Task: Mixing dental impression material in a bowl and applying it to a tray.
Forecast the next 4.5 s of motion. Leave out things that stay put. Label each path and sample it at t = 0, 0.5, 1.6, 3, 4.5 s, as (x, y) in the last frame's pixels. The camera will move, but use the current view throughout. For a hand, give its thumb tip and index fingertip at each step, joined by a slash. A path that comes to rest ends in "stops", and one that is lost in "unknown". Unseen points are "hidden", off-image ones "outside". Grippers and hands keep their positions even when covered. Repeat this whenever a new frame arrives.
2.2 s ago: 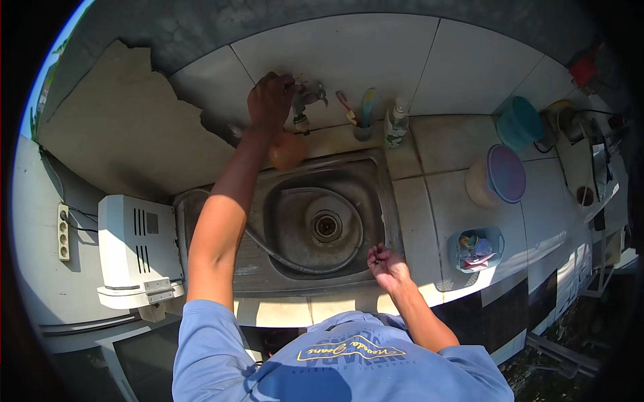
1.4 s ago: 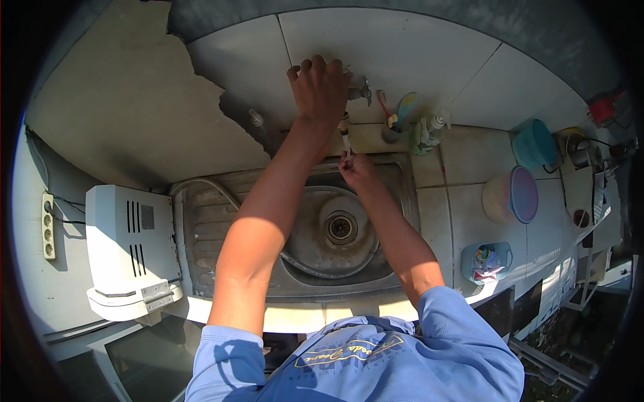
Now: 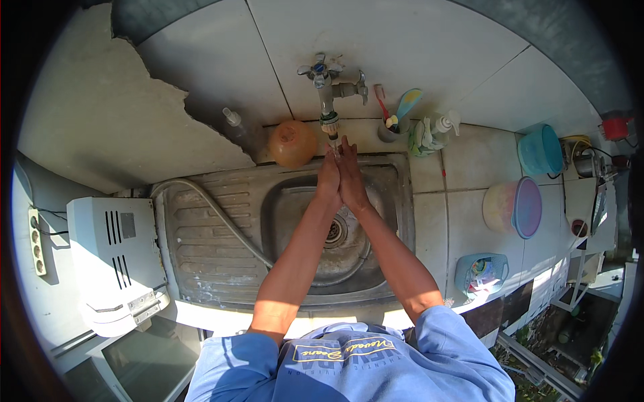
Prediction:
left hand: (329, 150)/(346, 146) (332, 145)/(342, 140) (327, 171)/(336, 171) (327, 154)/(331, 157) (297, 68)/(299, 58)
right hand: (337, 154)/(342, 144) (333, 142)/(322, 145) (342, 150)/(336, 148) (341, 159)/(337, 157) (325, 255)/(325, 252)

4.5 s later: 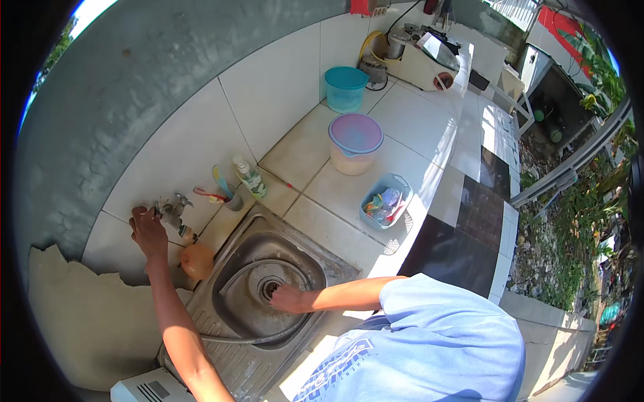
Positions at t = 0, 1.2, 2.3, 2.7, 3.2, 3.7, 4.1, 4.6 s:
metal tap handle: (155, 212) (261, 156) hidden hidden hidden hidden hidden hidden
left hand: (155, 218)/(152, 212) (411, 240)/(409, 228) (490, 135)/(483, 140) (460, 151)/(456, 150) (480, 142)/(474, 144) (501, 108)/(499, 109) (497, 90)/(496, 90) (488, 75)/(487, 75)
right hand: (282, 305)/(282, 304) (455, 159)/(451, 157) (514, 231)/(517, 232) (519, 199)/(520, 202) (535, 164)/(535, 165) (517, 156)/(517, 158) (526, 136)/(526, 137) (540, 96)/(539, 95)

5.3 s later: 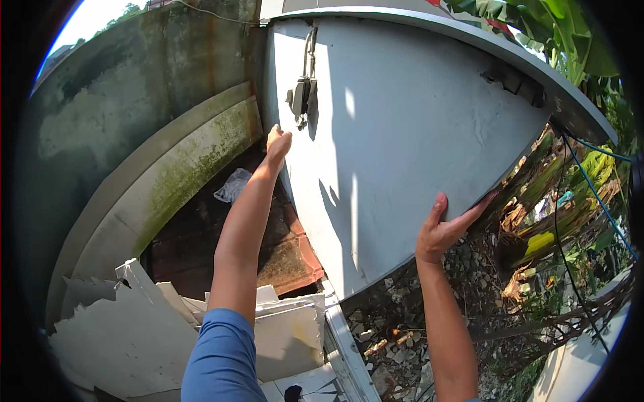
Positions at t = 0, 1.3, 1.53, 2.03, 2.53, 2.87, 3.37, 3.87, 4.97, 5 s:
left hand: (289, 132)/(275, 124) (325, 353)/(336, 356) outside outside unknown
right hand: (445, 194)/(492, 194) outside unknown

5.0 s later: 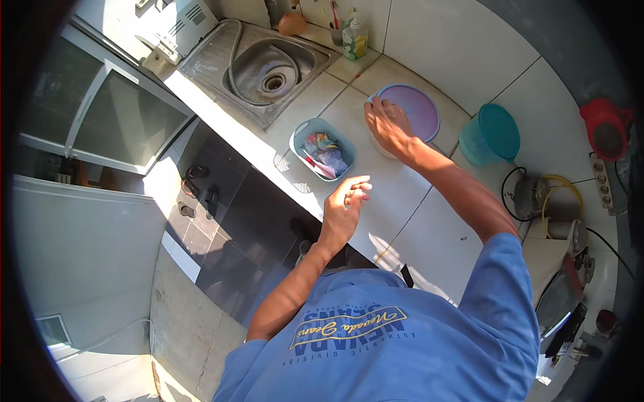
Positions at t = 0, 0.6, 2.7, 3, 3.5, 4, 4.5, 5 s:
translucent powder tub: (396, 129) (416, 149) (417, 137) stops
round purple lid: (409, 114) (425, 136) (459, 185) stops
orange mixing bowl: (292, 24) (292, 24) (292, 24) (292, 24) (292, 24) (292, 24) (292, 24) (307, 28)
blue and yellow spatula: (324, 13) (324, 13) (324, 13) (324, 13) (324, 13) (343, 9) (356, 6) (289, 29)
left hand: (360, 190)/(367, 179) (397, 140)/(397, 123) (213, 121)/(218, 117) (223, 119)/(224, 113) (198, 110)/(197, 109) (197, 105)/(194, 104) (188, 87)/(191, 85) (308, 33)/(300, 22)
right hand: (376, 120)/(376, 111) (413, 169)/(418, 155) (277, 83)/(279, 81) (232, 114)/(235, 119) (319, 38)/(326, 38) (380, 36)/(384, 34) (368, 21)/(374, 16) (318, 45)/(319, 42)

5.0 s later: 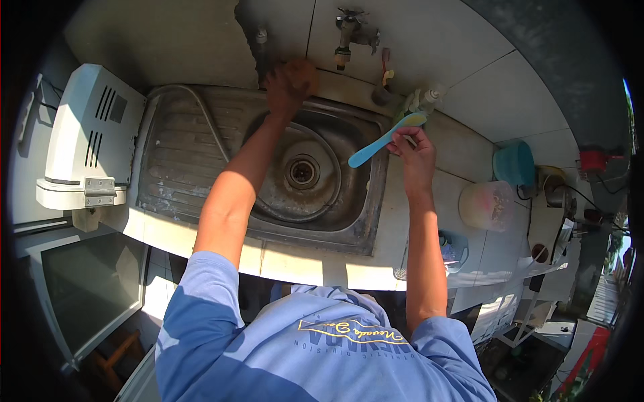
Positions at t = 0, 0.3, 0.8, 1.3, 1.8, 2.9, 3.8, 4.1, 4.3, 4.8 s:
orange mixing bowl: (300, 77) (275, 76) (322, 152) (382, 211) (432, 210) (474, 218) (459, 214) (437, 218) (444, 222) (474, 220)
blue and yellow spatula: (386, 140) (373, 211) (463, 281) (483, 245) (485, 251) stops
pink measuring scoop: (497, 206) (497, 206) (497, 206) (497, 206) (484, 193) (506, 205) (497, 201) (473, 199) (483, 194) (480, 220)
left hand: (306, 85)/(284, 69) (292, 84)/(272, 63) (304, 141)/(310, 144) (368, 213)/(385, 209) (423, 220)/(423, 206) (460, 211)/(468, 211) (448, 212)/(454, 205) (428, 221)/(435, 207) (433, 223)/(441, 213) (463, 214)/(468, 211)
right hand: (401, 140)/(402, 136) (377, 220)/(381, 202) (462, 285)/(464, 283) (483, 244)/(490, 237) (478, 193)/(477, 186) (518, 205)/(511, 199) (508, 208)/(505, 200) (487, 203)/(482, 198) (500, 200)/(495, 195) (499, 245)/(506, 240)

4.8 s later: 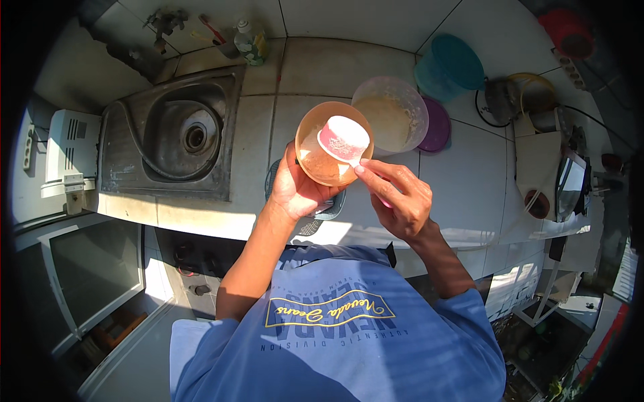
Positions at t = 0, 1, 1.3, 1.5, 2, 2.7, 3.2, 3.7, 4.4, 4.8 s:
orange mixing bowl: (333, 144) (222, 170) (222, 180) (222, 183) (224, 178) (253, 176) (269, 183) (283, 175) (166, 150) (157, 177)
blue and yellow spatula: (419, 201) (419, 201) (419, 201) (419, 201) (419, 201) (419, 201) (419, 201) (417, 197) (181, 26) (154, 16)
pink measuring scoop: (347, 144) (386, 119) (386, 119) (386, 119) (386, 119) (386, 119) (386, 119) (386, 119) (386, 119) hidden
light blue plastic basket: (310, 196) (310, 196) (310, 196) (310, 196) (311, 186) (491, 182) (487, 180) stops
dental impression tray: hidden (303, 172) (431, 173) (461, 189) (451, 194) (451, 194) (451, 194) (451, 194) (451, 194) hidden
left hand: (295, 136)/(331, 135) (199, 172)/(232, 166) (203, 181)/(235, 175) (204, 186)/(234, 180) (206, 181)/(235, 172) (236, 177)/(265, 174) (255, 181)/(282, 178) (254, 167)/(284, 161) (152, 156)/(168, 144) (146, 178)/(158, 168)
right hand: (377, 178)/(366, 163) (303, 181)/(318, 168) (425, 179)/(437, 177) (456, 189)/(468, 188) (342, 200)/(354, 195) (490, 213)/(485, 210) (431, 203)/(438, 198) (415, 209)/(423, 203) (187, 35)/(206, 23) (160, 22)/(177, 16)

